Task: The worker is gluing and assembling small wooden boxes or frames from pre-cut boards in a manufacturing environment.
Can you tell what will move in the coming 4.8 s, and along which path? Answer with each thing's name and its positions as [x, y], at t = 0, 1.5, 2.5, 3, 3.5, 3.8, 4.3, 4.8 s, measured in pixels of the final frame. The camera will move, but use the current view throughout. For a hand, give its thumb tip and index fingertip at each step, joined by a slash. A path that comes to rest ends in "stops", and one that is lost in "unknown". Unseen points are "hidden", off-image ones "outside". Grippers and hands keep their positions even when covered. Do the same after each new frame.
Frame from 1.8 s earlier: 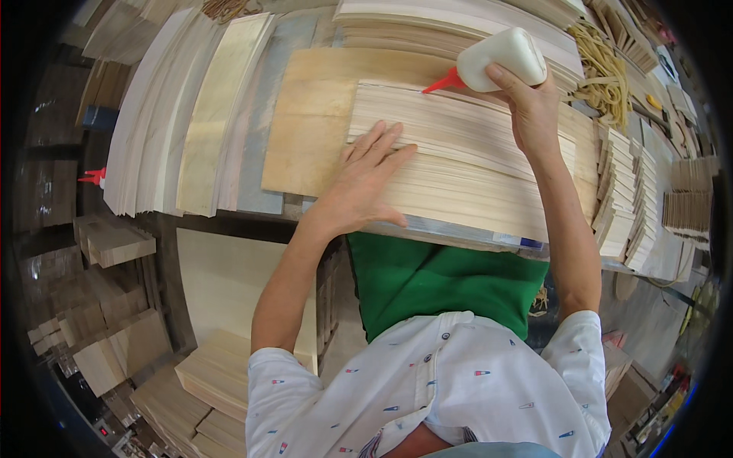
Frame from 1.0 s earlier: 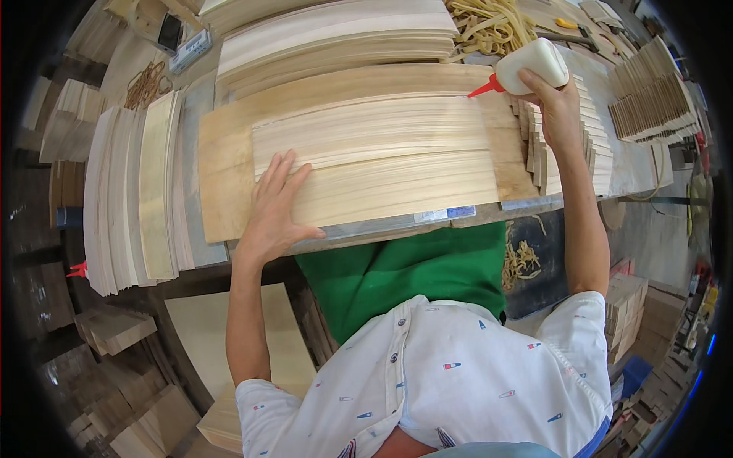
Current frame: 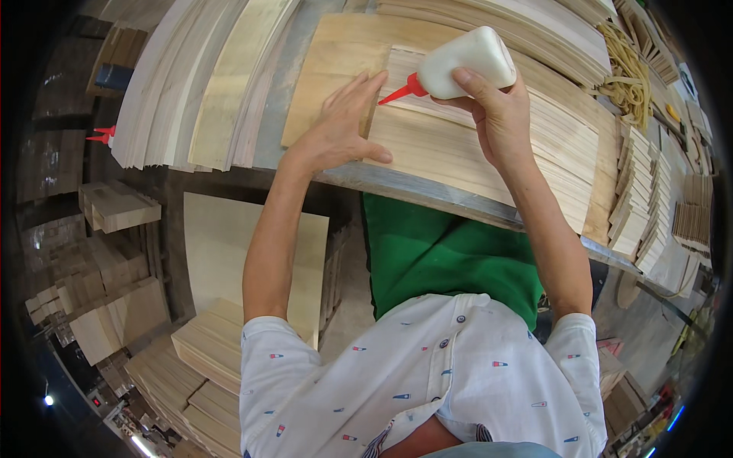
white glue bottle with red nozzle: [464, 64] [645, 189] [652, 175] [648, 174] [647, 193] [645, 211] [637, 245] [629, 271]
left hand: [387, 161]/[380, 78] [371, 157]/[380, 76] [474, 207]/[519, 142] [473, 204]/[521, 141] [473, 202]/[519, 139] stops
right hand: [458, 71]/[469, 46] [642, 198]/[651, 173] [652, 173]/[657, 178] [650, 169]/[653, 176] [649, 189]/[652, 194] [647, 208]/[650, 210] [638, 245]/[641, 241] [630, 276]/[635, 270]

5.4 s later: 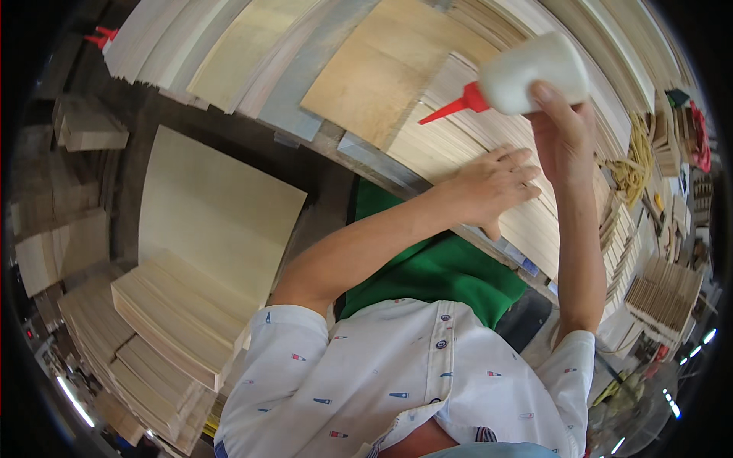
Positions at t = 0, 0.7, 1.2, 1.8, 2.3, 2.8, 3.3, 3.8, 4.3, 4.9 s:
white glue bottle with red nozzle: [530, 74] [459, 58] [492, 28] [540, 22] [652, 188] [607, 189] [616, 192] stops
thin plywood panel: [246, 46] [246, 46] [246, 46] [246, 46] [246, 46] [246, 46] outside [568, 177] [585, 220] [560, 195]
left hand: [496, 226]/[538, 190] [497, 230]/[539, 190] [497, 231]/[540, 190] [495, 233]/[539, 191] [488, 232]/[538, 188] [356, 48]/[344, 3] [275, 32]/outside [422, 138]/[500, 104] [440, 94]/[460, 28] [426, 91]/[441, 60]
right hand: [543, 84]/[537, 52] [457, 75]/[470, 25] [492, 42]/[505, 9] [545, 25]/[554, 12] [655, 178]/[659, 171] [613, 182]/[616, 167] [595, 238]/[603, 218] [612, 237]/[614, 211] [595, 246]/[592, 236] [586, 238]/[583, 228]

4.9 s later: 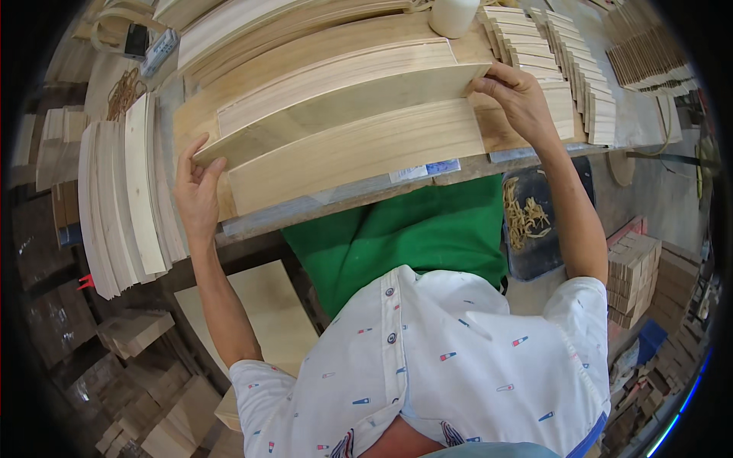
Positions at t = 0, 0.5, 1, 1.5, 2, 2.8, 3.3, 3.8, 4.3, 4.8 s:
thin plywood panel: [341, 105] [331, 112] [368, 97] [363, 102] [363, 105] [363, 102] [361, 103] [339, 107] stops
small wooden end piece: [559, 109] [559, 109] [559, 109] [560, 114] [500, 115] [495, 112] [488, 109] [488, 109] [496, 114] [496, 114]
small wooden end piece: hidden hidden hidden hidden [549, 104] [549, 104] [546, 106] [550, 131] [180, 222] [216, 188]
left hand: [221, 160]/[207, 135] [228, 160]/[218, 143] [297, 118]/[302, 92] [300, 119]/[305, 98] [302, 122]/[307, 99] [303, 121]/[309, 100] [302, 132]/[291, 85] [501, 221]/[487, 158] [188, 243]/[174, 233] [218, 206]/[204, 195]
right hand: [478, 82]/[468, 75] [486, 83]/[478, 81] [488, 88]/[489, 71] [550, 139]/[582, 119] [513, 134]/[526, 114] [492, 134]/[506, 108] [541, 124]/[568, 98] [577, 156]/[570, 136] [530, 113]/[522, 87] [521, 114]/[515, 86]

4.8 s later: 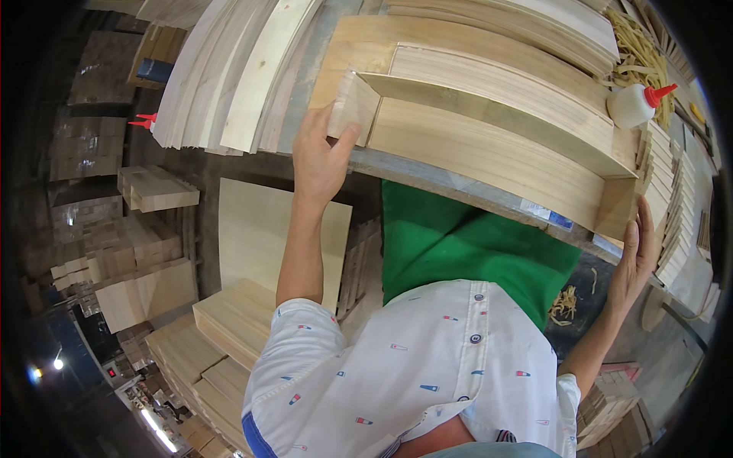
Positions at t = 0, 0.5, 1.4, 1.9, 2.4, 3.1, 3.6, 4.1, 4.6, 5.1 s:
long pale wooden side board: [513, 82] [513, 82] [516, 88] outside [533, 61] [519, 144] [538, 161] [536, 164] [493, 136] [500, 130]
small wooden end piece: [619, 208] [624, 207] [643, 215] [643, 215] [643, 215] [643, 215] hidden hidden hidden hidden
small wooden end piece: [355, 109] [366, 108] [374, 99] [374, 99] [374, 99] [374, 99] [374, 99] [374, 99] hidden hidden
left hand: [355, 126]/[343, 107] [369, 142]/[350, 93] [468, 61]/[470, 44] outside [486, 263]/[544, 233] [404, 182]/[457, 90] [422, 180]/[484, 98] [435, 181]/[488, 102] [330, 172]/[357, 70] [347, 149]/[386, 69]
right hand: [636, 221]/[641, 197] [638, 224]/[642, 199] [666, 275]/[670, 254] [563, 217]/[603, 86] [619, 276]/[648, 170] [624, 274]/[664, 178] [610, 268]/[644, 171] [611, 253]/[640, 171] [609, 262]/[640, 174] [614, 255]/[644, 175]

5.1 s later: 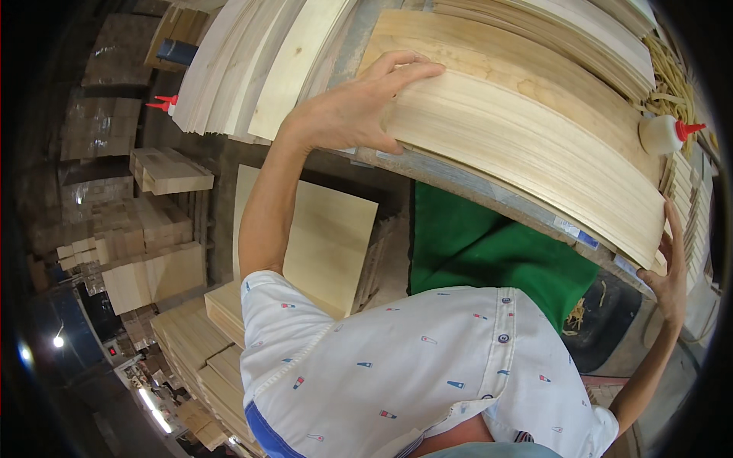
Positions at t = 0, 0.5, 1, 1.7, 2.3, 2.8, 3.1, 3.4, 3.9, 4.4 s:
long pale wooden side board: [538, 143] [541, 147] [538, 149] [544, 179] stops
left hand: [392, 149]/[440, 71] [385, 90]/[389, 72] [392, 88]/[401, 88] [422, 130]/[419, 39] [437, 133]/[428, 39] [443, 121]/[426, 39] [362, 66]/[359, 48] [314, 129]/[314, 112] [323, 146]/[322, 129] [526, 144]/[519, 74]
right hand: [634, 277]/[667, 203] [666, 249]/[671, 209] [662, 223]/[642, 215] [647, 247]/[680, 180] [658, 270]/[682, 195] [661, 258]/[679, 190] [687, 146]/[688, 135] [680, 93]/[679, 92] [684, 107]/[684, 108] unknown

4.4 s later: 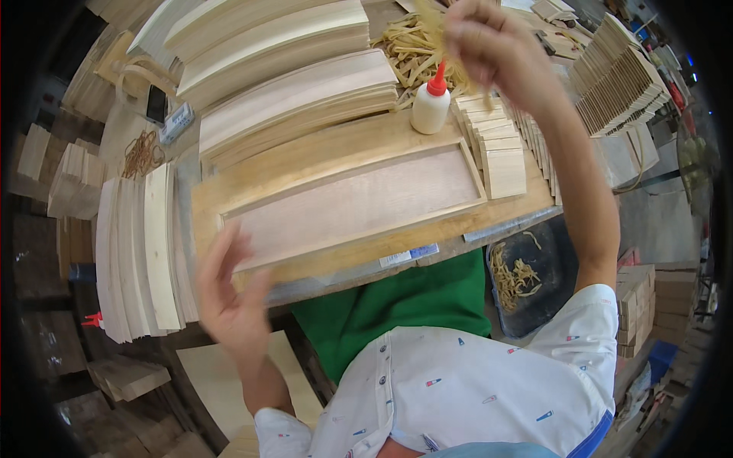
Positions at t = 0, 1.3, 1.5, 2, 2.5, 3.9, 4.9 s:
long pale wooden side board: [344, 169] [344, 169] [344, 169] [342, 161] [349, 183] [362, 222] [367, 245]
long pale wooden side board: [364, 237] [364, 237] [364, 237] [361, 231] [369, 256] [339, 159] [348, 185]
thin plywood panel: [355, 205] [355, 205] [355, 205] [353, 197] [359, 222] hidden [357, 220]
small wooden end piece: [473, 169] [473, 169] [473, 169] [482, 166] [488, 187] [485, 138] [467, 183]
small wooden end piece: [222, 226] [222, 226] [222, 226] [227, 238] [224, 262] [191, 234] [235, 252]
tan rubber band: [441, 40] [334, 184] [332, 160] [337, 161] hidden hidden hidden
left hand: [261, 265]/[226, 232] [228, 230]/[226, 205] [220, 206]/[227, 199] [216, 207]/[224, 204] [220, 261]/[217, 239] [214, 285]/[186, 214] [198, 271]/[184, 246]
right hand: [453, 30]/[451, 34] [486, 146]/[477, 133] [482, 126]/[473, 133] [481, 139]/[471, 136] [499, 171]/[482, 182] [507, 214]/[479, 128] [452, 60]/[446, 50]

